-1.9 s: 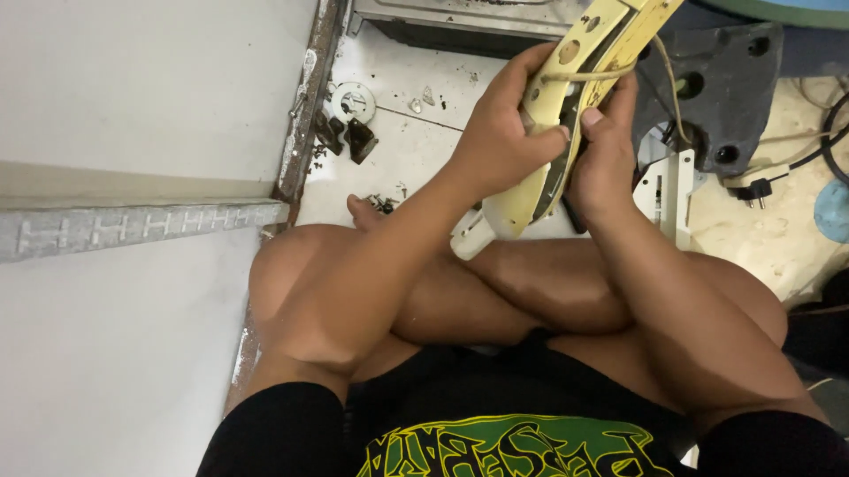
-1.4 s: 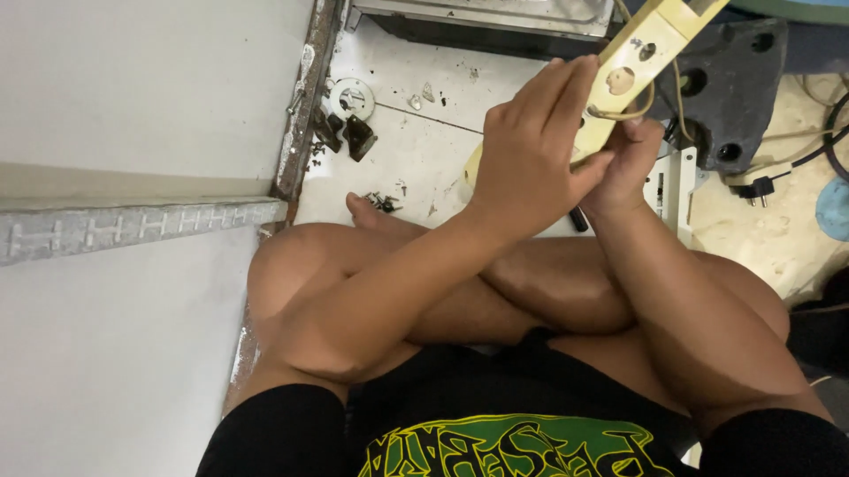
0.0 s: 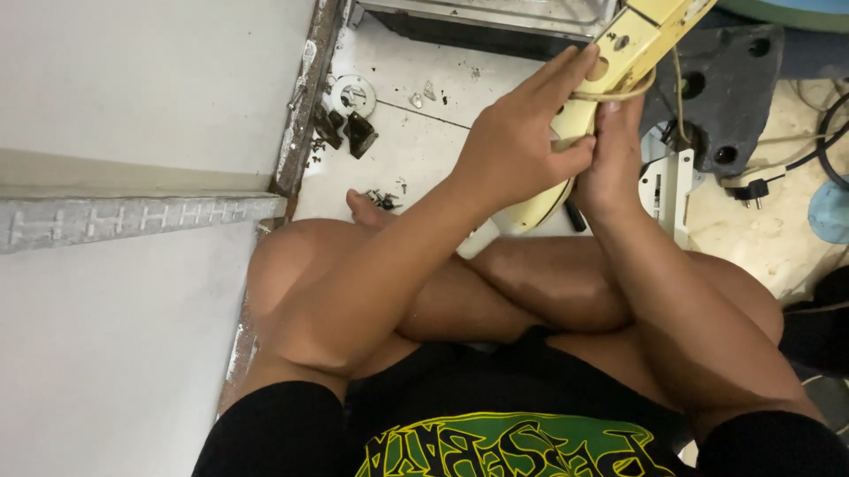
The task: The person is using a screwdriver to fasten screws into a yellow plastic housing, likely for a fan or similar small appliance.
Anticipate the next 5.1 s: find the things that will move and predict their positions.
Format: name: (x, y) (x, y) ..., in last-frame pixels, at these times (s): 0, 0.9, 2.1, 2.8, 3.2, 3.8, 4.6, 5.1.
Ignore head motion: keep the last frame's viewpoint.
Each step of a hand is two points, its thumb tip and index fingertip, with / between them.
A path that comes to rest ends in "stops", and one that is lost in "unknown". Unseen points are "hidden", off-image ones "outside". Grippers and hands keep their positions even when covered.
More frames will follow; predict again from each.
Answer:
yellow plastic fan housing: (584, 111) (579, 115) (600, 85) (588, 122) (588, 125) (568, 121) (527, 59) (506, 49)
beige power cord: (678, 80) (678, 80) (678, 80) (678, 80) (678, 80) (678, 80) (657, 47) (721, 45)
left hand: (586, 148)/(594, 50) (593, 120)/(575, 61) (591, 174)/(582, 55) (604, 86)/(605, 18) (593, 141)/(597, 40) (584, 102)/(577, 39) (549, 94)/(525, 1) (519, 84)/(493, 3)
right hand: (617, 105)/(622, 59) (630, 85)/(642, 36) (632, 91)/(608, 74) (602, 122)/(586, 94) (634, 118)/(586, 87) (589, 114)/(577, 101) (640, 79)/(659, 59) (717, 62)/(734, 52)

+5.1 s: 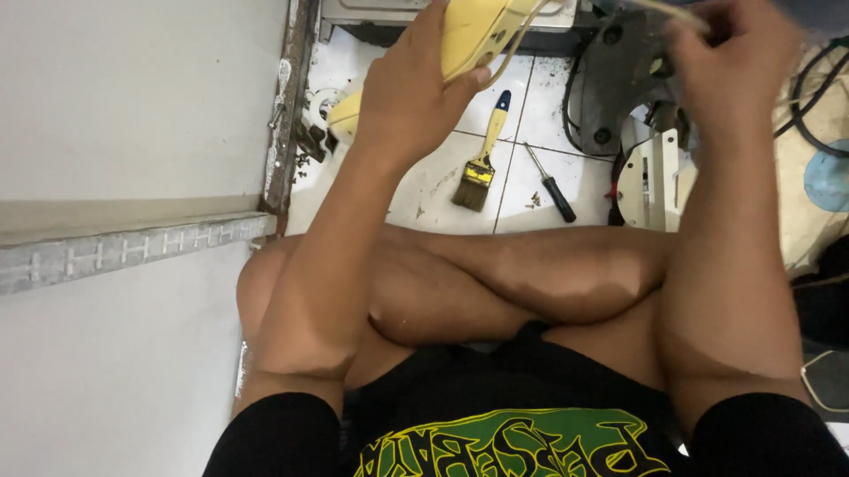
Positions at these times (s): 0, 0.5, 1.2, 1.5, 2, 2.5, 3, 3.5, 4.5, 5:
yellow plastic fan housing: (462, 42) (460, 28) (471, 90) (488, 99) (476, 93) (466, 102) (460, 101) (468, 99) (448, 93) (451, 97)
beige power cord: (674, 13) (666, 34) (635, 55) (613, 69) stops
left hand: (479, 75)/outside (486, 44)/(451, 2) (449, 14)/outside (482, 34)/(473, 10) (492, 70)/(482, 60) (482, 74)/(473, 66) (481, 70)/(467, 52) (462, 49)/(473, 51) (448, 52)/(460, 61) (451, 59)/(456, 70)
right hand: (682, 31)/(697, 19) (671, 72)/(675, 84) (674, 18)/outside (509, 117)/(504, 67) (552, 109)/(557, 100) (569, 170)/(575, 166) (542, 194)/(553, 179) (546, 197)/(550, 184) (578, 143)/(576, 129) (582, 127)/(577, 117)

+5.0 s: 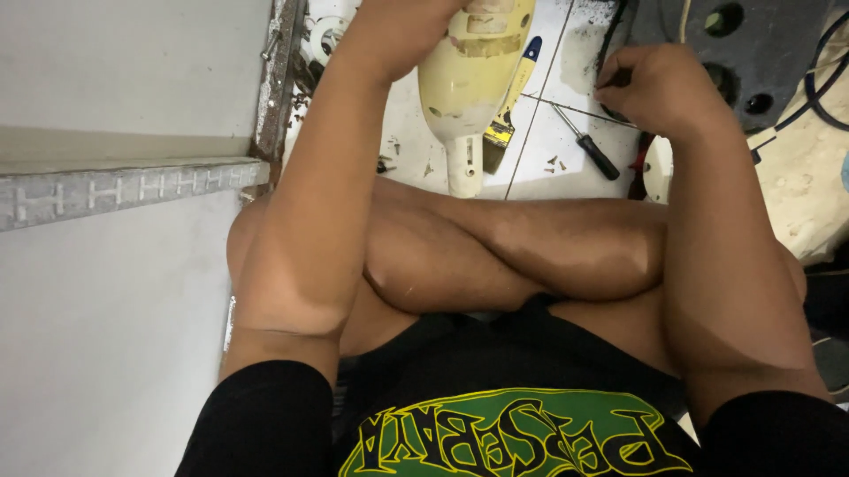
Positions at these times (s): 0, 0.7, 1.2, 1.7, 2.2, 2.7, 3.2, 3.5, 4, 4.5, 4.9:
yellow plastic fan housing: (478, 50) (485, 61) (513, 60) (514, 64) (423, 37) (408, 50) (427, 67) (432, 65) (506, 45) (552, 60) (548, 58)
small metal screw: hidden hidden hidden hidden hidden hidden hidden hidden (620, 3) outside outside
left hand: (483, 4)/(485, 20) outside/(487, 17) (522, 32)/outside (526, 23)/outside outside outside (492, 2)/outside outside (533, 32)/outside (559, 74)/outside (557, 74)/outside
right hand: (611, 100)/(606, 89) (575, 128)/(570, 121) (607, 85)/(602, 70) (627, 52)/(629, 35) (646, 89)/(649, 68) (592, 123)/(595, 118) (415, 151)/(421, 143) (413, 148)/(408, 139) (624, 72)/(617, 54) outside outside

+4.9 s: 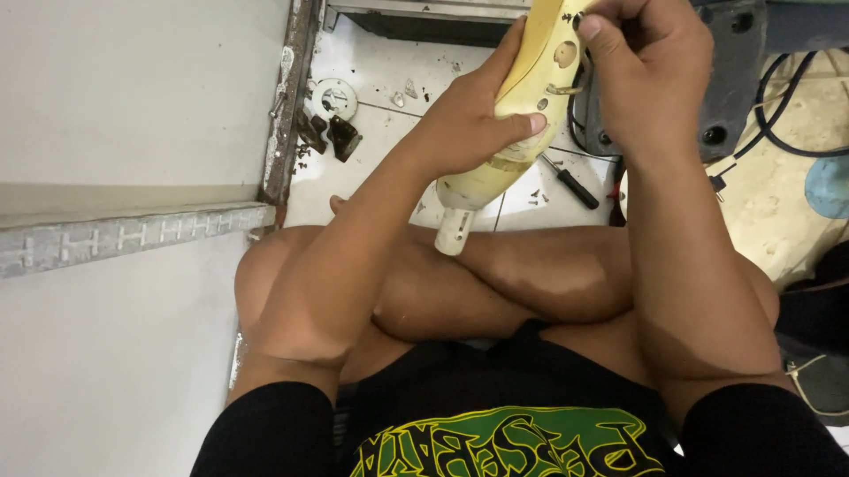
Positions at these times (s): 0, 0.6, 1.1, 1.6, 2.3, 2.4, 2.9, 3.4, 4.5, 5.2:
yellow plastic fan housing: (523, 114) (524, 125) (533, 143) (522, 130) (524, 128) (526, 130) (531, 126) (530, 130) (540, 123) (543, 129)
small metal screw: (580, 20) (574, 26) (574, 35) (586, 36) (595, 34) (590, 32) (590, 31) hidden hidden hidden
left hand: (531, 127)/(524, 19) (538, 132)/(522, 42) (544, 137)/(545, 70) (536, 143)/(519, 36) (538, 142)/(536, 36) (537, 145)/(534, 34) (541, 148)/(534, 32) (540, 148)/(536, 36) (557, 140)/(541, 25) (551, 133)/(543, 30)
right hand: (594, 31)/(595, 17) (587, 38)/(589, 24) (590, 46)/(589, 35) (605, 38)/(603, 15) (606, 45)/(613, 21) (602, 51)/(611, 37) (600, 41)/(606, 22) (607, 42)/(615, 27) (611, 21)/outside (595, 56)/outside

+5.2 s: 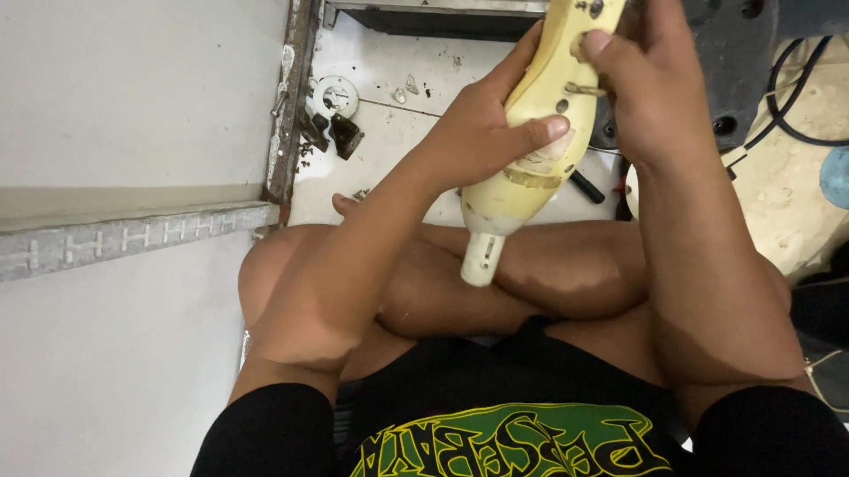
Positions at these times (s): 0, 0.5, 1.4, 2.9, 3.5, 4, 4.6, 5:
yellow plastic fan housing: (547, 125) (529, 113) (505, 65) (479, 75) (493, 81) (517, 88) stops
left hand: (555, 129)/(546, 25) (545, 134)/(542, 28) (516, 91)/(518, 16) (504, 81)/(484, 41) (508, 93)/(492, 45) (523, 122)/(506, 15) stops
right hand: (599, 50)/outside (625, 31)/(622, 7) (630, 23)/(593, 5) (625, 138)/(634, 138) (648, 29)/(648, 16) (574, 56)/(584, 17) (581, 53)/(591, 39) (583, 49)/(591, 27)

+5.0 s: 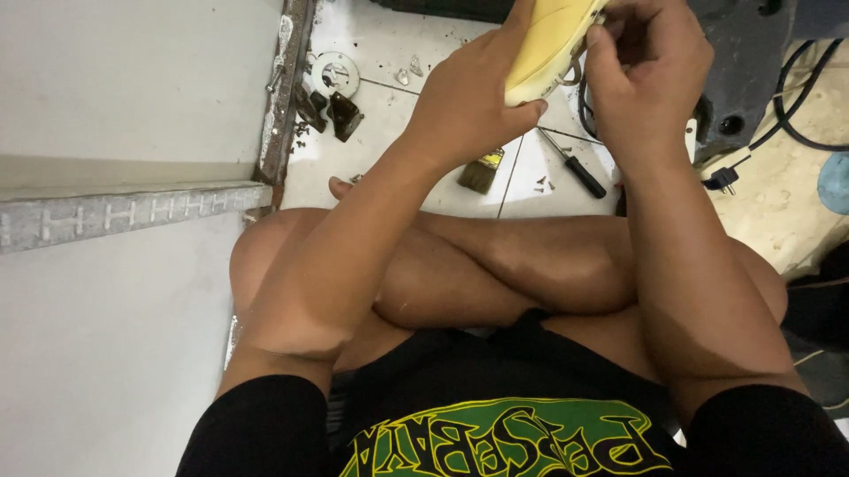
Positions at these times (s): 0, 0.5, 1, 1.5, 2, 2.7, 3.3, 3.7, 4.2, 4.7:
yellow plastic fan housing: (528, 74) (522, 102) (516, 108) (515, 104) (504, 85) (496, 76) (499, 62) (506, 48) (511, 43) (520, 52)
black-handled screwdriver: (573, 164) (573, 164) (573, 164) (589, 172) (669, 38) (614, 42) (632, 37) (642, 27) (630, 44) (636, 56)
left hand: (534, 111)/outside (537, 113)/outside (535, 104)/(521, 0) (530, 102)/outside (523, 78)/outside (516, 73)/outside (520, 74)/outside (521, 78)/outside (510, 80)/outside (515, 87)/outside
right hand: (600, 34)/(611, 10) (593, 43)/(589, 1) (623, 108)/(634, 96) (585, 186)/(605, 184) (659, 78)/(682, 19) (605, 82)/(629, 37) (621, 73)/(630, 33) (618, 60)/(640, 27) (612, 67)/(635, 46) (627, 74)/(633, 58)

